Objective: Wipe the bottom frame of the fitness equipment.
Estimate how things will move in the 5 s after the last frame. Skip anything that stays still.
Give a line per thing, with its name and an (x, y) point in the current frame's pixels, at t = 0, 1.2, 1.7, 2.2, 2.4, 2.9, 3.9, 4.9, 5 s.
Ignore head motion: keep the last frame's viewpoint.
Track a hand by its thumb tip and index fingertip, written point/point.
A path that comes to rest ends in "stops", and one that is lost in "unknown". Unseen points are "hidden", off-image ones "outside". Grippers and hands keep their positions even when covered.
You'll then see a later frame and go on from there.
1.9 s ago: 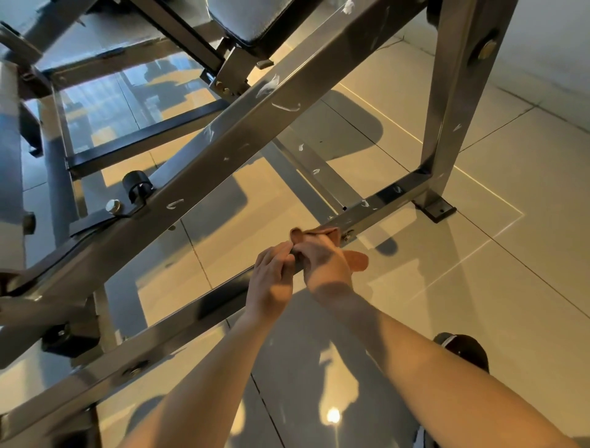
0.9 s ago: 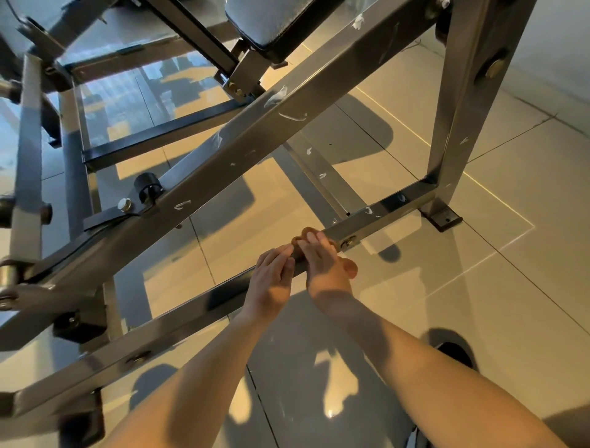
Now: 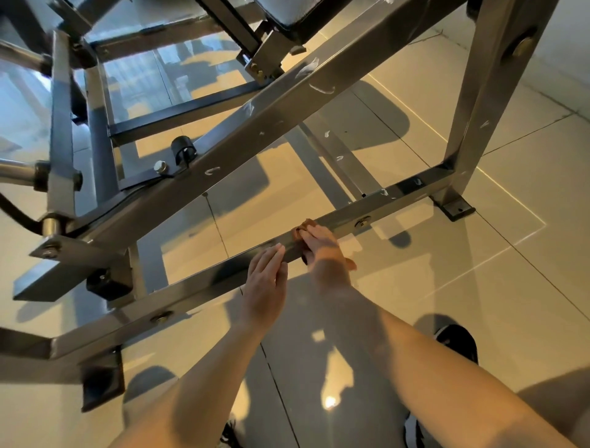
reddish-brown cleaning cloth: (312, 242) (300, 255) (293, 260) (299, 256) (327, 253) (325, 266) (343, 244) (320, 310) (325, 299)
left hand: (281, 265)/(281, 248) (282, 264)/(280, 248) (279, 265)/(280, 249) (285, 261)/(284, 246) (302, 254)/(302, 237) (306, 250)/(308, 235) (307, 248)/(306, 234) (308, 286)/(310, 276) (311, 278)/(311, 266)
right hand: (306, 248)/(303, 229) (300, 257)/(303, 247) (286, 264)/(287, 255) (294, 255)/(297, 248) (341, 233)/(345, 229) (343, 238)/(344, 232) (330, 234)/(332, 223) (320, 277)/(318, 260) (324, 275)/(318, 260)

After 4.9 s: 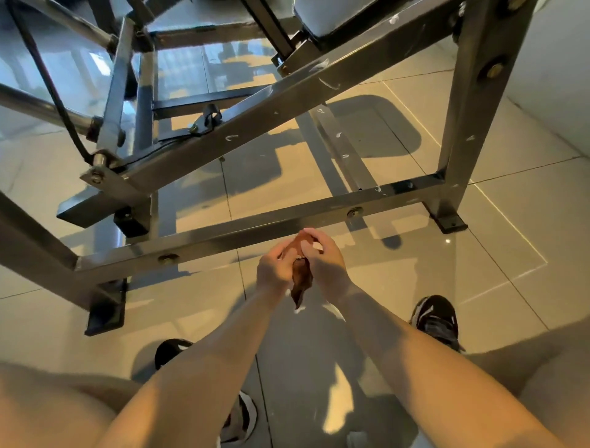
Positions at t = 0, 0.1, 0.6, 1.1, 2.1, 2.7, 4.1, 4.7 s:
reddish-brown cleaning cloth: (301, 270) (306, 262) (289, 246) (331, 229) (340, 226) (356, 238) (374, 192) (403, 188)
left hand: (294, 248)/(297, 242) (297, 242)/(300, 235) (279, 240)/(273, 234) (322, 229)/(316, 223) (333, 226)/(328, 219) (343, 232)/(342, 227) (367, 192)/(367, 190) (363, 194)/(363, 187)
right hand: (305, 240)/(306, 228) (309, 240)/(306, 228) (320, 222)/(311, 217) (344, 221)/(335, 205) (356, 220)/(343, 204) (364, 232)/(357, 227) (391, 196)/(383, 188) (393, 190)/(392, 183)

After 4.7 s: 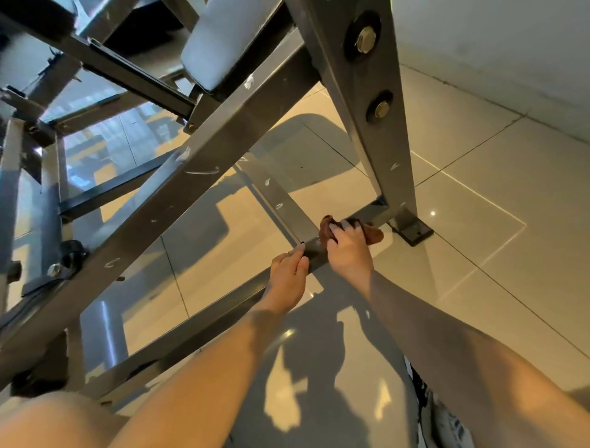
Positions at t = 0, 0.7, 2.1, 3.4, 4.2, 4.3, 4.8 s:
reddish-brown cleaning cloth: (345, 232) (315, 249) (319, 243) (347, 230) (354, 272) (356, 272) (358, 275)
left hand: (301, 258)/(301, 244) (294, 257)/(304, 249) (288, 259)/(290, 246) (318, 245)/(320, 236) (337, 254)/(343, 252) (336, 253)/(344, 250) (349, 263)/(353, 252)
right hand: (334, 238)/(333, 228) (313, 255)/(304, 247) (329, 240)/(324, 233) (348, 231)/(346, 215) (372, 258)/(372, 254) (381, 260)/(375, 260) (365, 266)/(368, 259)

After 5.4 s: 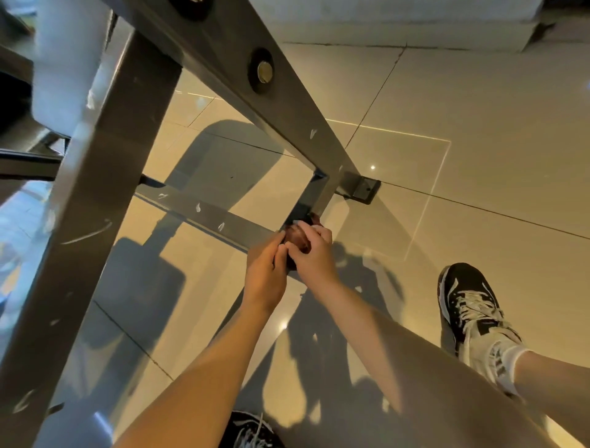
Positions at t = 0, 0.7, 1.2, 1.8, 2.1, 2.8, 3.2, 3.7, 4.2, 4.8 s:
reddish-brown cleaning cloth: (298, 239) (314, 228) (314, 227) (313, 230) (315, 221) (310, 227) (309, 234) (313, 226) (307, 238) (291, 262)
left hand: (282, 246)/(296, 239) (297, 236)/(296, 221) (295, 235)/(296, 221) (293, 234)/(296, 223) (292, 234)/(297, 222) (292, 236)/(297, 225) (292, 236)/(297, 226) (291, 236)/(296, 226) (288, 247)/(294, 230) (268, 281)/(272, 264)
right hand: (289, 241)/(293, 222) (313, 229)/(316, 211) (318, 223)/(320, 205) (314, 226)/(315, 213) (313, 213)/(320, 197) (306, 230)/(306, 214) (308, 228)/(307, 214) (316, 217)/(313, 204) (306, 235)/(308, 218) (293, 253)/(296, 236)

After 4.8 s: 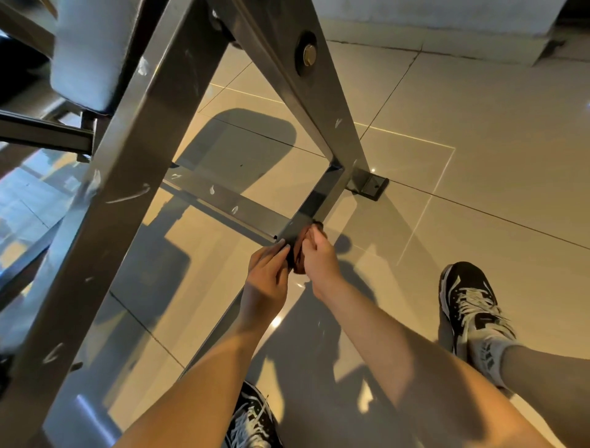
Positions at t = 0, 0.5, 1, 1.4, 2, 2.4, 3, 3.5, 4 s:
reddish-brown cleaning cloth: (303, 248) (299, 252) (299, 252) (299, 229) (291, 249) (289, 266) (300, 256) (288, 262) (227, 263)
left hand: (282, 263)/(286, 248) (283, 262)/(290, 247) (281, 261)/(286, 249) (266, 262)/(276, 252) (265, 261)/(278, 255) (265, 277)/(271, 264) (263, 285)/(264, 272) (266, 264)/(277, 256) (213, 260)/(217, 234)
right hand: (306, 239)/(310, 224) (298, 254)/(304, 233) (301, 254)/(306, 231) (284, 246)/(275, 232) (286, 256)/(277, 240) (290, 263)/(286, 246) (297, 252)/(304, 233) (291, 243)/(285, 232) (230, 232)/(219, 217)

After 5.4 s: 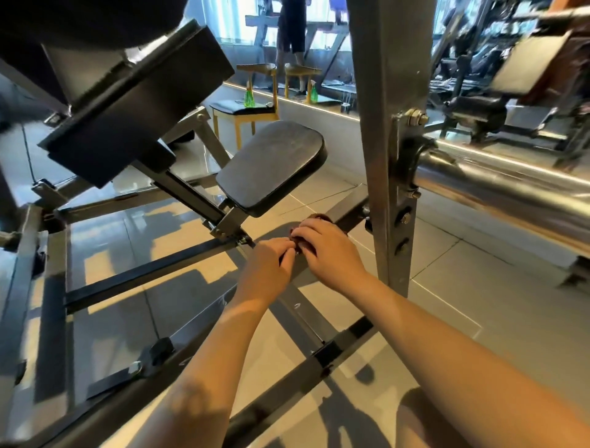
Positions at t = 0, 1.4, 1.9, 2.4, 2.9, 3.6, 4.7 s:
reddish-brown cleaning cloth: (310, 231) (305, 255) (328, 237) (324, 253) (319, 266) (315, 252) (336, 211)
left hand: (292, 247)/(299, 241) (280, 246)/(282, 233) (304, 255)/(305, 237) (307, 251)/(308, 236) (306, 250)/(309, 238) (304, 250)/(306, 239) (301, 248)/(302, 232)
right hand: (299, 241)/(293, 232) (298, 235)/(291, 233) (327, 228)/(324, 217) (331, 237)/(333, 225) (330, 238)/(330, 226) (317, 250)/(313, 235) (331, 216)/(331, 200)

